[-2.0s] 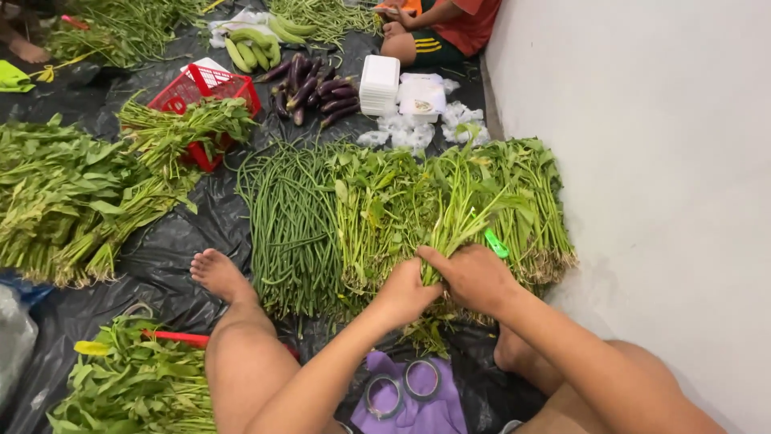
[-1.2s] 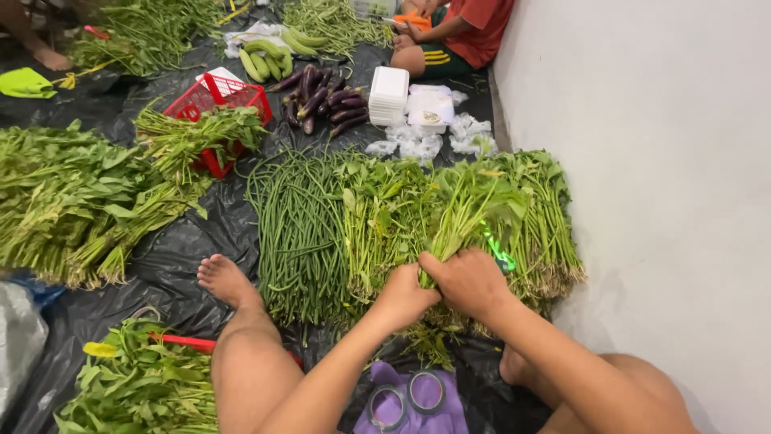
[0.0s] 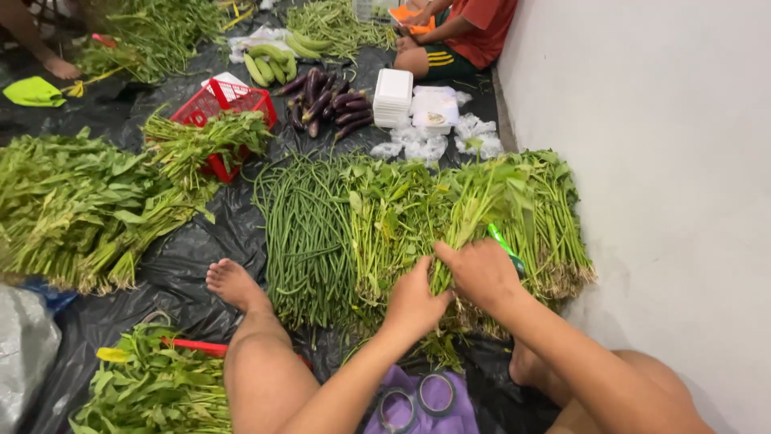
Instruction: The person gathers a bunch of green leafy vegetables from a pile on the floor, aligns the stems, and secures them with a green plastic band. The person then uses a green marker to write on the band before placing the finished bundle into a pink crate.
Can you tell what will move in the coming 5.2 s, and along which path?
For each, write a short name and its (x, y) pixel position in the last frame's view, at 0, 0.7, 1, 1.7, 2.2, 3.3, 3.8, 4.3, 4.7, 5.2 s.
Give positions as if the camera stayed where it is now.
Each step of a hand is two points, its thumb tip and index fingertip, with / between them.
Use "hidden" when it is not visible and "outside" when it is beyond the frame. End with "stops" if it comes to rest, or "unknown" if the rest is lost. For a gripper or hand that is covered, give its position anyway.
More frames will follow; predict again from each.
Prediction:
bunch of leafy green stalks: (471, 219) (472, 222) (474, 223) (467, 229) (453, 216) (414, 213) (417, 206) (399, 213) stops
green printed tape roll: (514, 265) (512, 278) (511, 281) (508, 287) hidden (439, 267) (438, 273) (427, 265) stops
left hand: (448, 291)/(428, 258) (437, 290)/(424, 276) (439, 287)/(431, 280) (439, 293)/(439, 279) (446, 281)/(448, 279) (427, 259)/(423, 261) (422, 257)/(418, 257) (415, 257)/(409, 263) stops
right hand: (461, 266)/(445, 246) (456, 261)/(445, 255) (459, 256)/(447, 253) (449, 271)/(444, 260) (464, 259)/(436, 223) (439, 283)/(425, 255) (436, 295)/(426, 256) (453, 277)/(444, 269) (453, 277)/(443, 269) (453, 274)/(450, 272)

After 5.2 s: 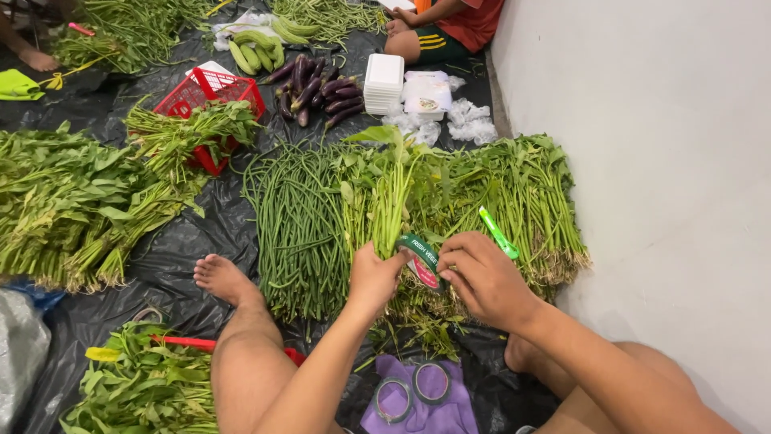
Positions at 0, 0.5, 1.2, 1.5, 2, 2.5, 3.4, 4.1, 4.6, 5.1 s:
bunch of leafy green stalks: (388, 207) (386, 205) (373, 203) (364, 200) (364, 202) (360, 182) (361, 179) (405, 191) (414, 196) (401, 182)
green printed tape roll: (422, 262) (424, 258) (417, 252) (411, 248) (412, 250) (412, 244) (412, 245) (421, 249) (414, 266) (413, 246)
left hand: (407, 251)/(402, 257) (407, 248)/(401, 253) (399, 244)/(394, 249) (392, 240)/(386, 247) (392, 242)/(388, 246) (384, 244)/(375, 231) (384, 245)/(368, 227) (394, 249)/(376, 234) (396, 256)/(381, 244) (384, 246)/(366, 231)
right hand: (444, 268)/(440, 266) (462, 261)/(451, 258) (451, 261)/(446, 258) (462, 264)/(453, 259) (443, 271)/(441, 267) (443, 257)/(438, 270) (443, 253)/(440, 263) (450, 246)/(451, 256) (456, 233)/(459, 243) (452, 238)/(449, 265)

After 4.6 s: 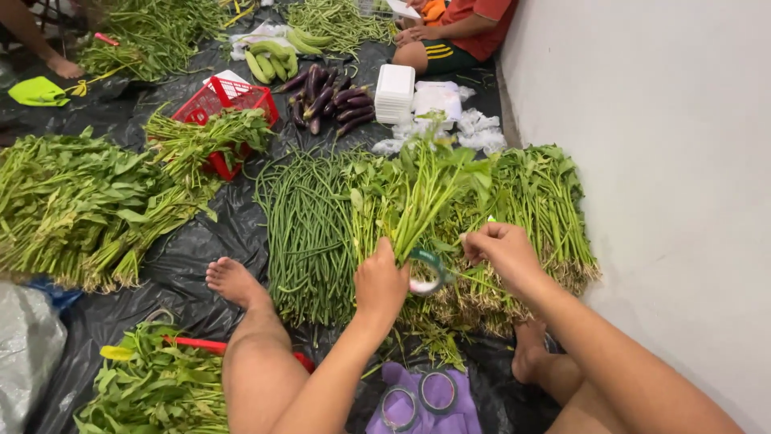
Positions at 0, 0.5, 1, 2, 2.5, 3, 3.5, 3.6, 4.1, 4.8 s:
bunch of leafy green stalks: (424, 203) (411, 189) (408, 189) (433, 225) (479, 263) (487, 287) (488, 282) (487, 278) (487, 268) (495, 263)
green printed tape roll: (423, 272) (423, 252) (425, 253) (430, 304) (431, 313) (433, 321) (442, 316) (443, 311) (443, 302) (449, 303)
left hand: (405, 262)/(391, 250) (394, 251)/(376, 237) (394, 251)/(376, 237) (410, 263)/(398, 269) (421, 299)/(416, 287) (421, 304)/(422, 283) (416, 300)/(415, 281) (427, 295)/(421, 278) (415, 245)/(417, 243) (462, 282)/(433, 211)
right hand: (465, 240)/(468, 250) (461, 245)/(458, 272) (452, 254)/(449, 266) (449, 286)/(439, 280) (430, 294)/(437, 288) (443, 297)/(439, 295) (451, 290)/(447, 291) (455, 284)/(450, 286) (460, 273)/(449, 273) (465, 269)/(456, 272)

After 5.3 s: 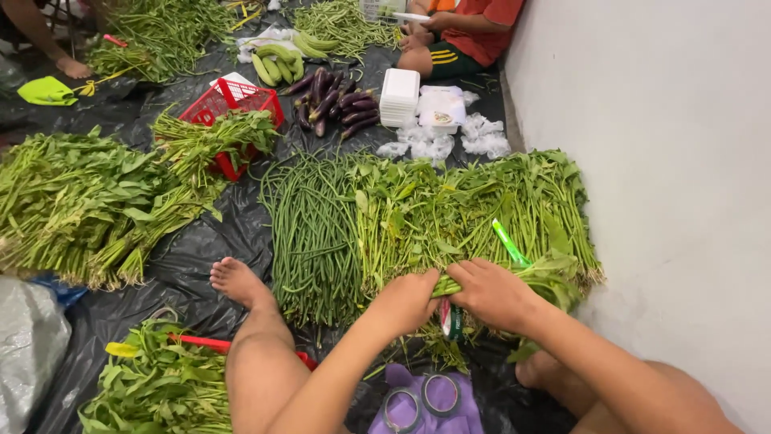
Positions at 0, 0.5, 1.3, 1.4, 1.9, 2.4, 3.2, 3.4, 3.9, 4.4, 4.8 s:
bunch of leafy green stalks: (496, 277) (497, 276) (482, 260) (483, 260) (488, 262) (487, 274) (487, 270) (486, 271) (489, 277) (491, 283) (494, 285)
green printed tape roll: (451, 318) (453, 320) (448, 314) (446, 317) (443, 315) (446, 327) (451, 324) (444, 321) (445, 334) (443, 320) (445, 321)
left hand: (434, 297)/(428, 289) (430, 297)/(430, 289) (431, 288)/(419, 290) (428, 290)/(417, 287) (425, 292)/(420, 270) (422, 302)/(418, 284) (429, 300)/(426, 272) (423, 301)/(422, 279) (414, 293)/(420, 276) (415, 284)/(418, 281) (415, 275)/(418, 270)
right hand: (460, 291)/(460, 294) (455, 295)/(460, 294) (458, 279)/(461, 280) (456, 280)/(459, 281) (457, 282)/(450, 286) (453, 287)/(448, 291) (449, 287)/(446, 283) (451, 291)/(448, 288) (444, 303)/(448, 296) (448, 296)/(455, 299) (444, 296)/(450, 295)

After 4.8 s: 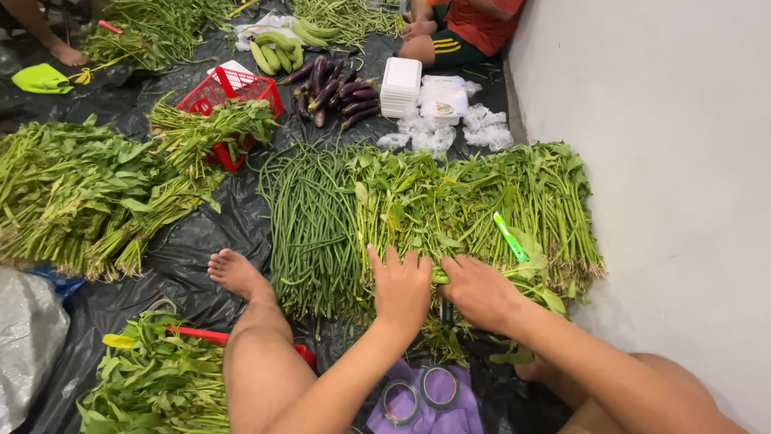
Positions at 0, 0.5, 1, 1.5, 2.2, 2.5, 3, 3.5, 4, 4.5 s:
bunch of leafy green stalks: (496, 277) (500, 274) (502, 277) (494, 268) (488, 260) (490, 261) (489, 272) stops
green printed tape roll: (447, 313) (448, 316) (444, 320) (445, 309) (445, 312) (441, 308) (455, 323) (458, 325) (465, 325) (449, 322)
left hand: (416, 267)/(419, 263) (423, 264)/(421, 275) (427, 265)/(428, 271) (423, 263)/(423, 270) (421, 267)/(421, 273) (423, 268)/(424, 274) (428, 273)/(426, 279) (431, 275)/(426, 281) (432, 275)/(430, 281) (427, 269)/(424, 278)
right hand: (446, 288)/(451, 288) (449, 288)/(457, 288) (449, 289)/(459, 290) (446, 285)/(454, 285) (447, 283)/(455, 279) (447, 281)/(453, 277) (452, 277)/(454, 273) (464, 273)/(452, 274) (469, 271)/(449, 270) (458, 283)/(453, 277)

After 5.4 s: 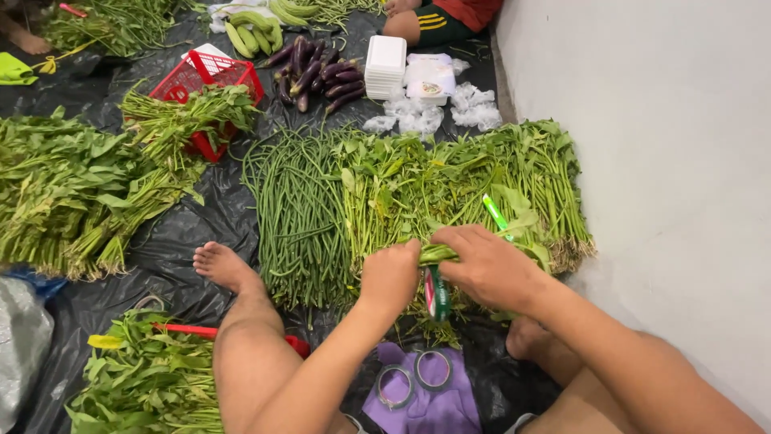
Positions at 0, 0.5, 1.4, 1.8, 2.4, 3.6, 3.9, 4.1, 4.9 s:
bunch of leafy green stalks: (479, 248) (480, 252) (492, 272) (498, 284) (498, 288) (492, 284) (479, 235) (465, 218) (454, 211)
green printed tape roll: (436, 293) (435, 301) (458, 324) (462, 329) (466, 323) (469, 313) (459, 286) (451, 271) (438, 263)
left hand: (409, 253)/(408, 259) (416, 256)/(415, 261) (435, 264)/(430, 270) (437, 267)/(433, 276) (441, 259)/(452, 251) (440, 261)/(458, 250) (425, 243)/(437, 238) (410, 233)/(421, 229) (401, 248)/(400, 237)
right hand: (442, 272)/(446, 266) (442, 270)/(448, 269) (455, 272)/(449, 267) (464, 277)/(464, 262) (462, 260)/(451, 256) (458, 249)/(457, 247) (471, 238)/(460, 237) (466, 287)/(442, 281) (456, 284)/(455, 300)

